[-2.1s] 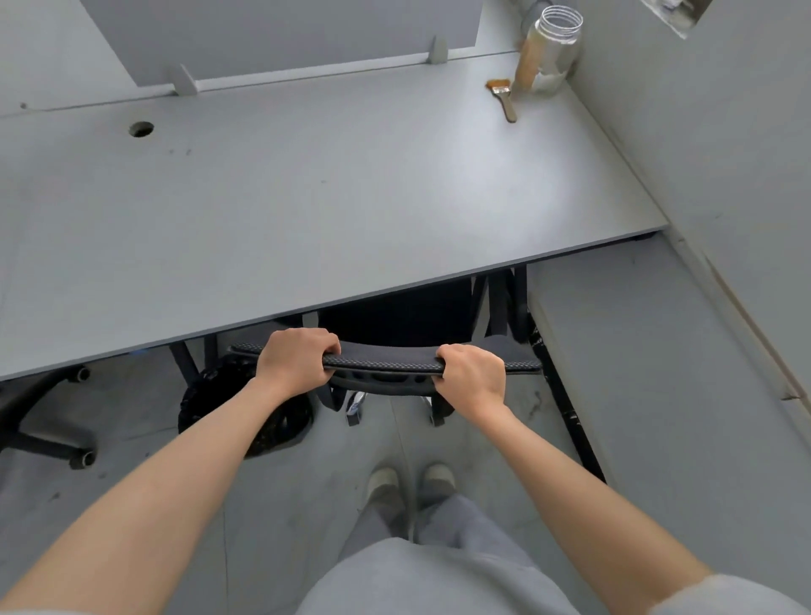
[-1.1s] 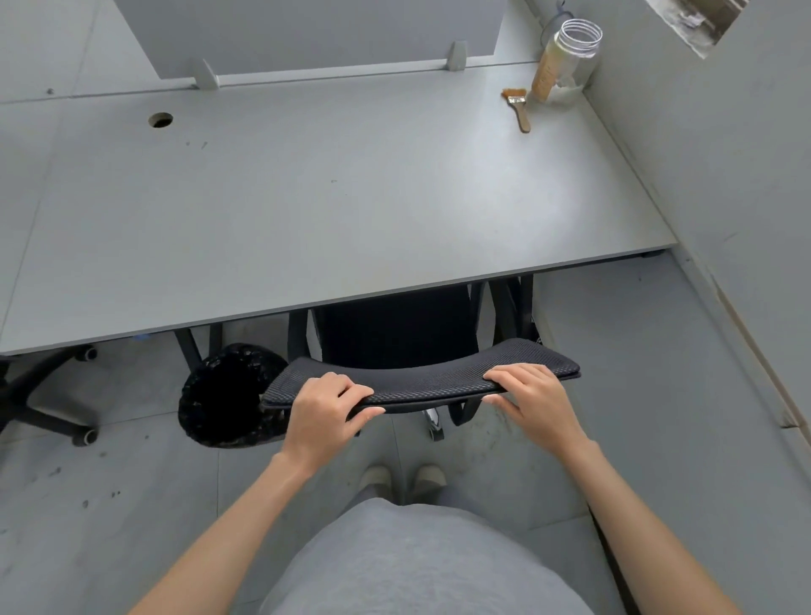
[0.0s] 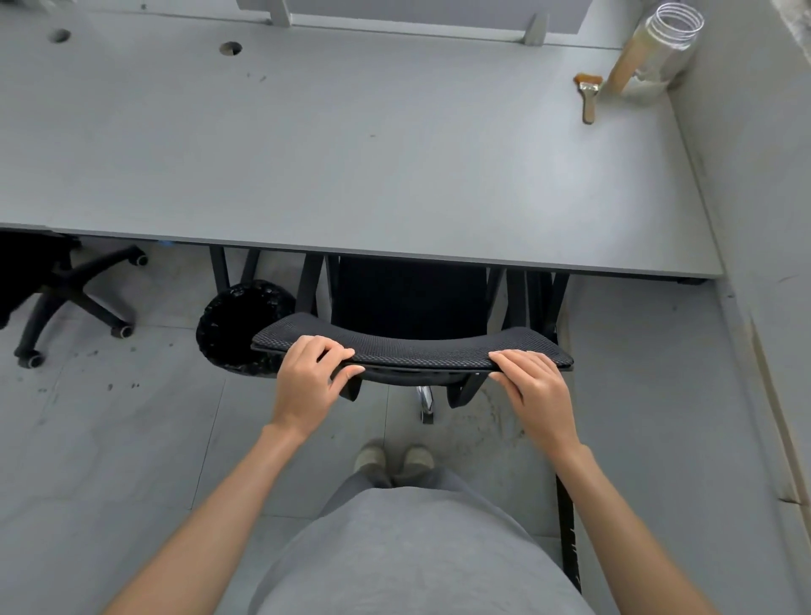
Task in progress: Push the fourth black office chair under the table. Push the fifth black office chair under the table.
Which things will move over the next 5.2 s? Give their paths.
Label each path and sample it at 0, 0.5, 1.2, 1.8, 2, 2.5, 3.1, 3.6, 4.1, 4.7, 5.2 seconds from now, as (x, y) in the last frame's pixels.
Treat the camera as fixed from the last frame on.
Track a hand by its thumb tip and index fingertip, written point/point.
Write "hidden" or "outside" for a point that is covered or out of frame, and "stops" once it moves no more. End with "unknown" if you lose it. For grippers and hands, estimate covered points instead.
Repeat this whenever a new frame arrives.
black office chair with chrome base: (411, 332) outside stops
black mesh office chair: (38, 276) (38, 276) (38, 276) (38, 276) (38, 276) (38, 276) (38, 276) outside outside outside outside
left hand: (360, 356)/(345, 351) (328, 361)/(334, 348) outside outside outside outside outside outside outside outside outside
right hand: (494, 370)/(493, 354) (484, 374)/(476, 350) (183, 490)/(153, 508) outside outside outside outside outside outside outside outside

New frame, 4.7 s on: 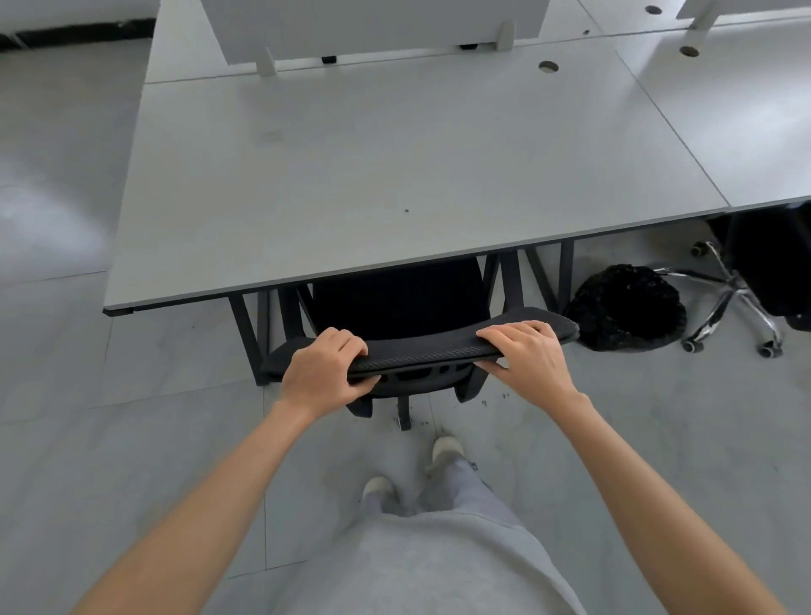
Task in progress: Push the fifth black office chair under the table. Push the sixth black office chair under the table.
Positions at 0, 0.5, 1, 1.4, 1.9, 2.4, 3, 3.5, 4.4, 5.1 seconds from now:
black mesh office chair: (405, 335) (414, 336) (411, 338) (429, 321) (429, 321) (429, 321) hidden hidden hidden hidden
left hand: (372, 375)/(358, 362) (411, 371)/(382, 368) (402, 371)/(378, 367) (302, 458)/(311, 443) outside outside outside outside outside outside
right hand: (480, 359)/(484, 339) (500, 348)/(501, 333) (494, 353)/(496, 340) (373, 408)/(351, 392) (216, 467)/(194, 474) outside outside outside outside outside

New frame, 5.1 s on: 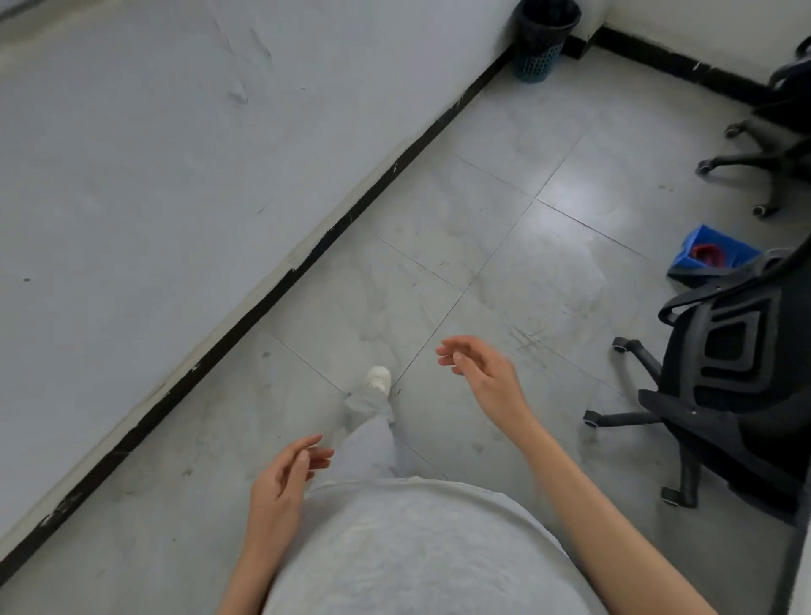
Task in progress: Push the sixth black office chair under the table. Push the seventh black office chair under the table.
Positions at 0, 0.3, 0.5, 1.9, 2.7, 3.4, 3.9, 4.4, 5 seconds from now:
black mesh office chair with black base: (735, 374) (735, 374) (735, 374) (741, 363) (718, 348) (710, 353) (764, 268) stops
left hand: (304, 455)/(324, 441) (366, 228)/(385, 222) (451, 133)/(468, 131) outside outside (777, 177)/(788, 182) (809, 142)/outside (641, 51)/(657, 52) outside
right hand: (457, 357)/(442, 347) (494, 264)/(484, 249) (536, 251)/(532, 233) (806, 283)/outside (739, 255)/(761, 260) (732, 276)/(758, 277) (765, 227)/(793, 232) (740, 74)/(735, 71) (788, 15)/(787, 4)

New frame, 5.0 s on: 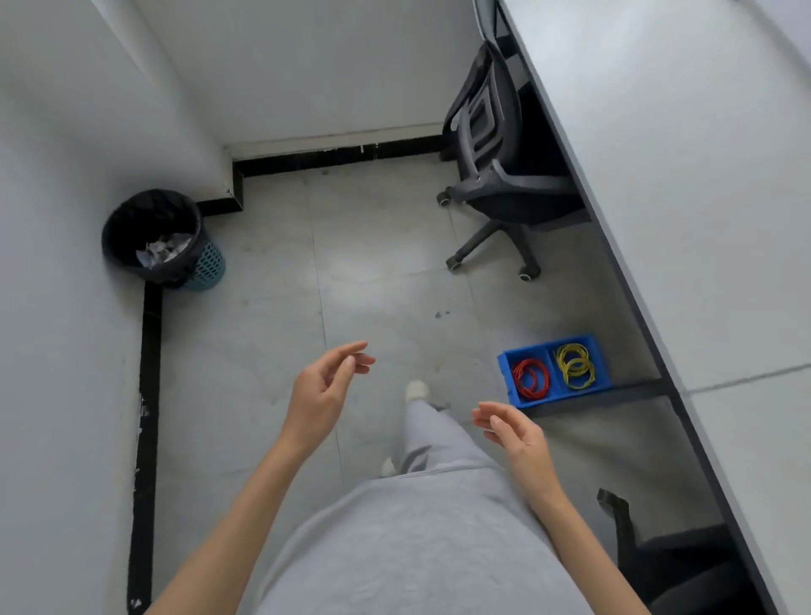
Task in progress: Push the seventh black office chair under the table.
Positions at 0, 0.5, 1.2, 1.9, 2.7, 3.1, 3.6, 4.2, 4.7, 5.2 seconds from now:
black office chair with grey frame: (507, 146) (507, 146) (507, 146) (488, 146) (497, 146) (482, 141) (472, 126) (455, 115) (478, 110) (493, 115)
left hand: (352, 358)/(367, 346) (312, 171)/(326, 158) outside outside outside (420, 15)/outside (420, 2)/outside outside outside (445, 32)/(452, 10)
right hand: (490, 421)/(476, 409) (430, 122)/(416, 114) (423, 45)/(419, 30) (456, 25)/(479, 19) (481, 74)/(494, 65) (463, 89)/(470, 82) (431, 94)/(434, 75) (391, 87)/(392, 67) (464, 76)/(459, 89) (480, 124)/(488, 110)

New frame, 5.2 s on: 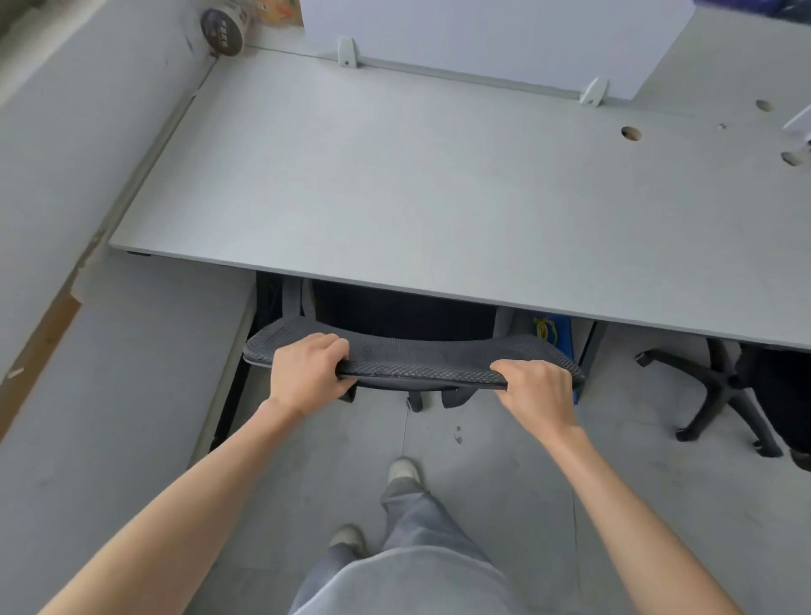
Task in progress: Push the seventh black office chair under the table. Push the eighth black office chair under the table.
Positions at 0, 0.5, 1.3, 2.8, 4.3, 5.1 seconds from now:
black mesh office chair with black base: (773, 391) (773, 391) (773, 391) (773, 391) (773, 391) outside
black office chair with grey frame: (408, 345) (430, 399) (410, 332) (519, 340) stops
left hand: (341, 386)/(333, 372) (340, 480)/(333, 485) (339, 334)/(338, 318) outside outside outside
right hand: (502, 402)/(504, 390) (544, 531)/(527, 512) (501, 353)/(502, 340) outside outside outside

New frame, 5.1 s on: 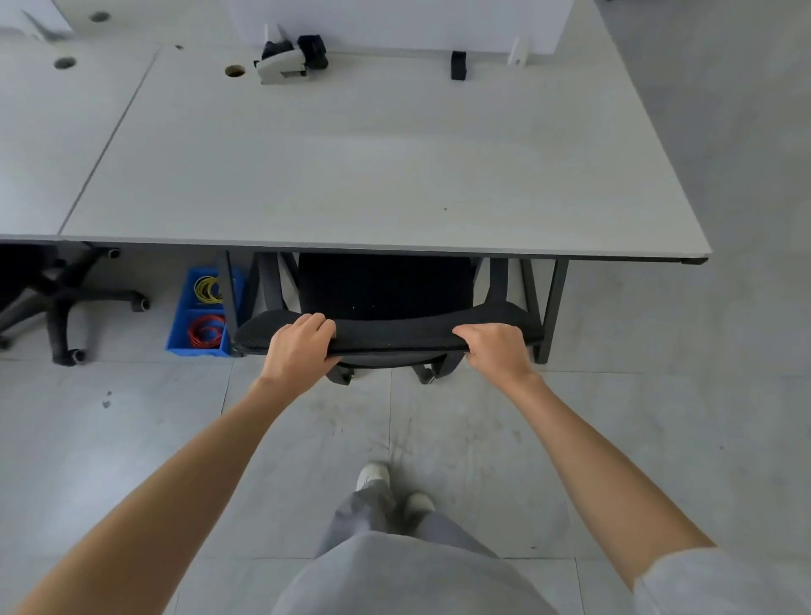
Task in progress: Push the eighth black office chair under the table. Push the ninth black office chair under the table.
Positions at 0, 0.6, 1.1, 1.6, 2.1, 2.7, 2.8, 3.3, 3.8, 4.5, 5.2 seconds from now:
black mesh office chair with black base: (388, 317) (376, 344) (369, 407) (370, 405) (406, 350) (418, 305) (413, 308) (409, 290) (414, 281) (430, 275) (444, 251)
left hand: (341, 351)/(329, 338) (353, 448)/(347, 427) (244, 551)/(246, 543) (265, 535)/(255, 520) (343, 439)/(334, 424) (382, 327)/(374, 316) (371, 328)/(365, 318) (355, 290)/(351, 279) (365, 287)/(360, 275) (372, 293)/(367, 283) (480, 277)/(503, 270)
right hand: (483, 361)/(471, 355) (496, 382)/(486, 377) (445, 569)/(427, 566) (445, 556)/(428, 538) (495, 418)/(483, 409) (505, 331)/(499, 312) (492, 334)/(488, 319) (472, 312)/(474, 296) (480, 306)/(483, 291) (498, 311)/(498, 297) (619, 334)/(607, 320)

